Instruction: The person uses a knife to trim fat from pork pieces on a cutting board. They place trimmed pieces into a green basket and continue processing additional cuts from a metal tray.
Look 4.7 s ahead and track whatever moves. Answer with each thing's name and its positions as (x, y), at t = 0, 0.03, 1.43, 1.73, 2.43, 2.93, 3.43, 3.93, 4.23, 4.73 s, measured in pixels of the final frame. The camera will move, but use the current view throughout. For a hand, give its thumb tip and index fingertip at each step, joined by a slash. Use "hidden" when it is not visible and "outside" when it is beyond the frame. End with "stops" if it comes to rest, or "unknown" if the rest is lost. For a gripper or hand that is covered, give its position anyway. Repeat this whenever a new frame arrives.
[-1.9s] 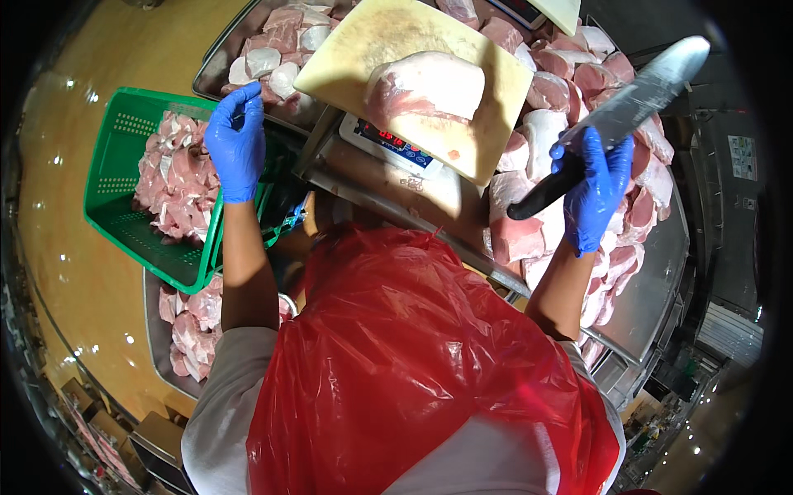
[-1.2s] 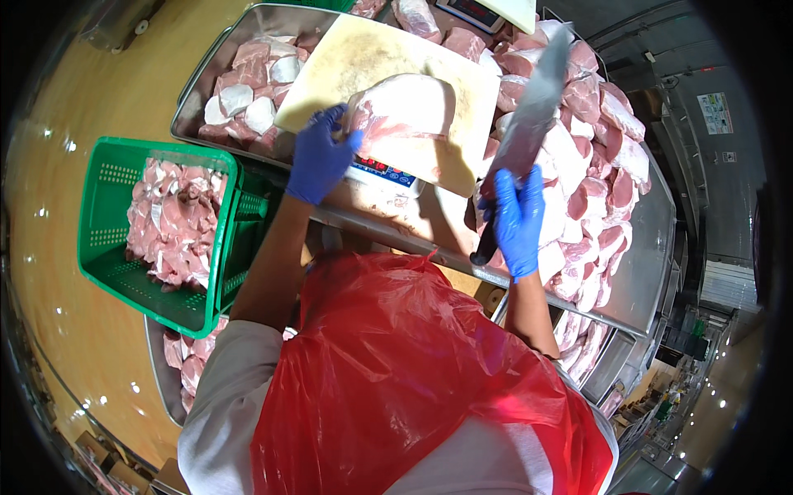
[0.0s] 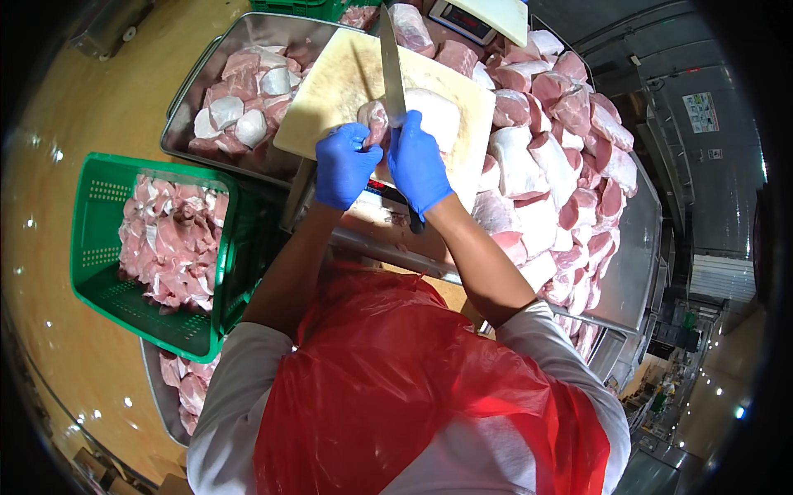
large knife with black handle: (396, 105) (395, 103) (450, 229) (488, 212) (512, 189) (464, 108) (513, 142) (574, 207) (565, 320) (553, 333)
rounded pork chunk with fat cap: (419, 119) (418, 119) (420, 141) (420, 141) (420, 141) (371, 156) (174, 407) hidden hidden hidden
pink pork end slice: (372, 120) (371, 120) (267, 150) (88, 249) hidden hidden hidden hidden hidden hidden
left hand: (376, 146)/(368, 139) (375, 146)/(368, 140) (257, 153)/(258, 151) (85, 258)/(75, 248) (174, 203)/(159, 195) (336, 136)/(366, 129) (170, 396)/(164, 388) (432, 181)/(447, 161) (532, 187)/(537, 156) (548, 173)/(550, 153)
right hand: (392, 134)/(406, 128) (391, 136)/(405, 129) (476, 260)/(478, 246) (480, 249)/(489, 239) (500, 205)/(496, 195) (465, 117)/(439, 100) (519, 138)/(501, 128) (564, 211)/(557, 212) (563, 316)/(557, 315) (548, 331)/(542, 328)

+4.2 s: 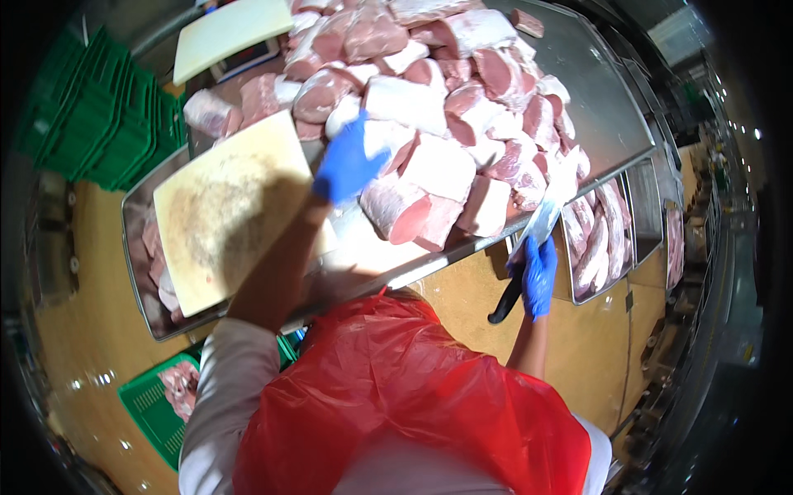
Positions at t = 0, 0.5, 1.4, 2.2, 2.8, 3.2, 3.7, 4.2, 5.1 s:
large knife with black handle: (537, 235) (540, 251) (415, 159) (335, 171) (234, 198) (221, 232) (210, 256) (295, 221) (268, 199)
rectangular pork loin piece with white fat: (404, 106) (411, 105) (230, 229) (202, 243) (206, 247) (203, 246) (206, 237) (218, 234) (222, 230)
left hand: (380, 150)/(361, 116) (400, 108)/(390, 85) (198, 219)/(170, 215) (222, 276)/(207, 267) (216, 295)/(206, 293) (227, 263)/(213, 259) (237, 273)/(231, 275) (228, 289)/(223, 294) (260, 262)/(254, 259)
right hand: (529, 235)/(524, 237) (530, 256)/(525, 254) (412, 176)/(409, 175) (339, 197)/(336, 189) (265, 233)/(261, 215) (263, 253)/(253, 234) (245, 265)/(241, 253) (344, 211)/(326, 203) (300, 219)/(299, 208)

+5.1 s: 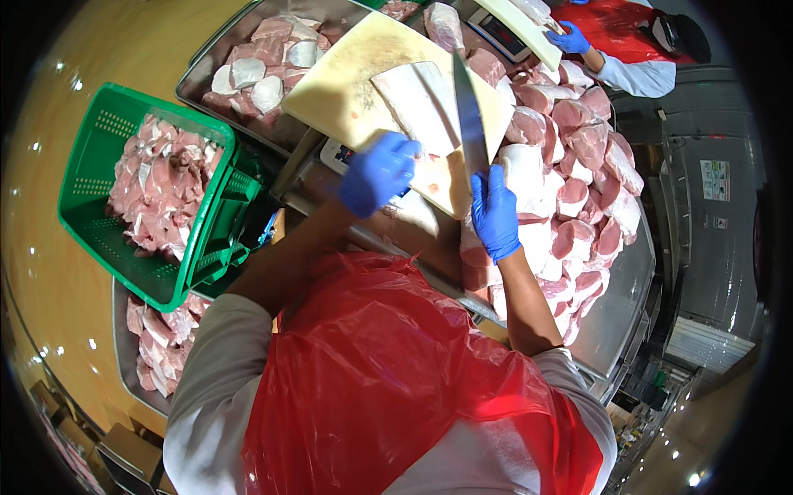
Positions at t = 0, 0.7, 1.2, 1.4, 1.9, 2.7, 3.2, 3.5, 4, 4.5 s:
large knife with black handle: (473, 142) (473, 132) (401, 128) (376, 119) (422, 164) (500, 195) (454, 214) (455, 109) (429, 129) (406, 156)
rectangular pork loin piece with white fat: (418, 109) (416, 105) (411, 107) (408, 106) (411, 111) (413, 111) (386, 101) (362, 94) (423, 125) (423, 125)
left hand: (408, 160)/(409, 154) (422, 158)/(423, 156) (376, 164)/(379, 164) (382, 171)/(382, 169) (376, 172)/(376, 174) (197, 150)/(189, 123) (401, 72)/(411, 60) (369, 68)/(370, 57) (379, 158)/(372, 138) (381, 159)/(375, 159)
right hand: (473, 179)/(482, 173) (472, 171)/(480, 167) (420, 173)/(429, 161) (409, 166)/(413, 150) (462, 204)/(466, 194) (485, 229)/(488, 227) (459, 205)/(452, 190) (452, 113)/(451, 104) (438, 172)/(446, 159) (443, 195)/(439, 177)

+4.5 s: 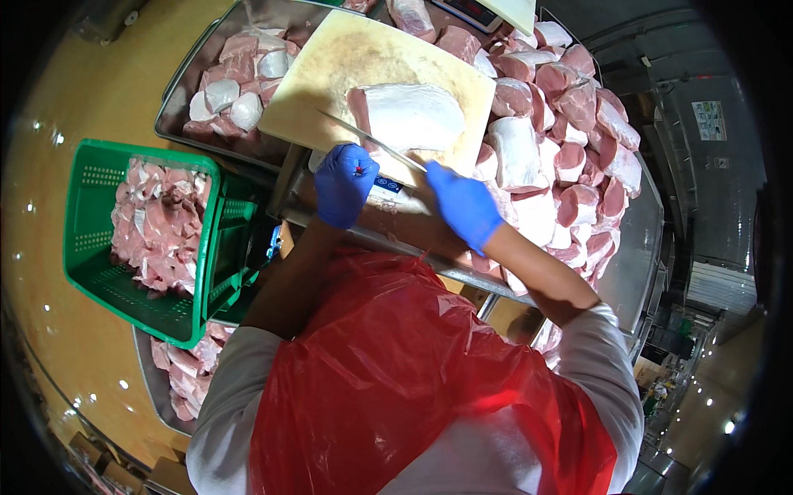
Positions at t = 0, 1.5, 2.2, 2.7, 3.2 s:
large knife with black handle: (394, 153) (477, 127) (384, 111) (407, 185) (499, 156)
rectangular pork loin piece with white fat: (406, 118) (406, 118) (414, 103) (404, 107) (404, 107)
small pork trimming: hidden hidden (366, 122) (346, 129) hidden
left hand: (370, 161)/(364, 162) (247, 139)/(243, 115) (352, 119)/(349, 118) (332, 130)/(330, 133) (161, 201)/(147, 180)
right hand: (438, 187)/(431, 169) (466, 147)/(462, 137) (376, 132)/(392, 115) (437, 233)/(438, 210) (490, 172)/(485, 165)

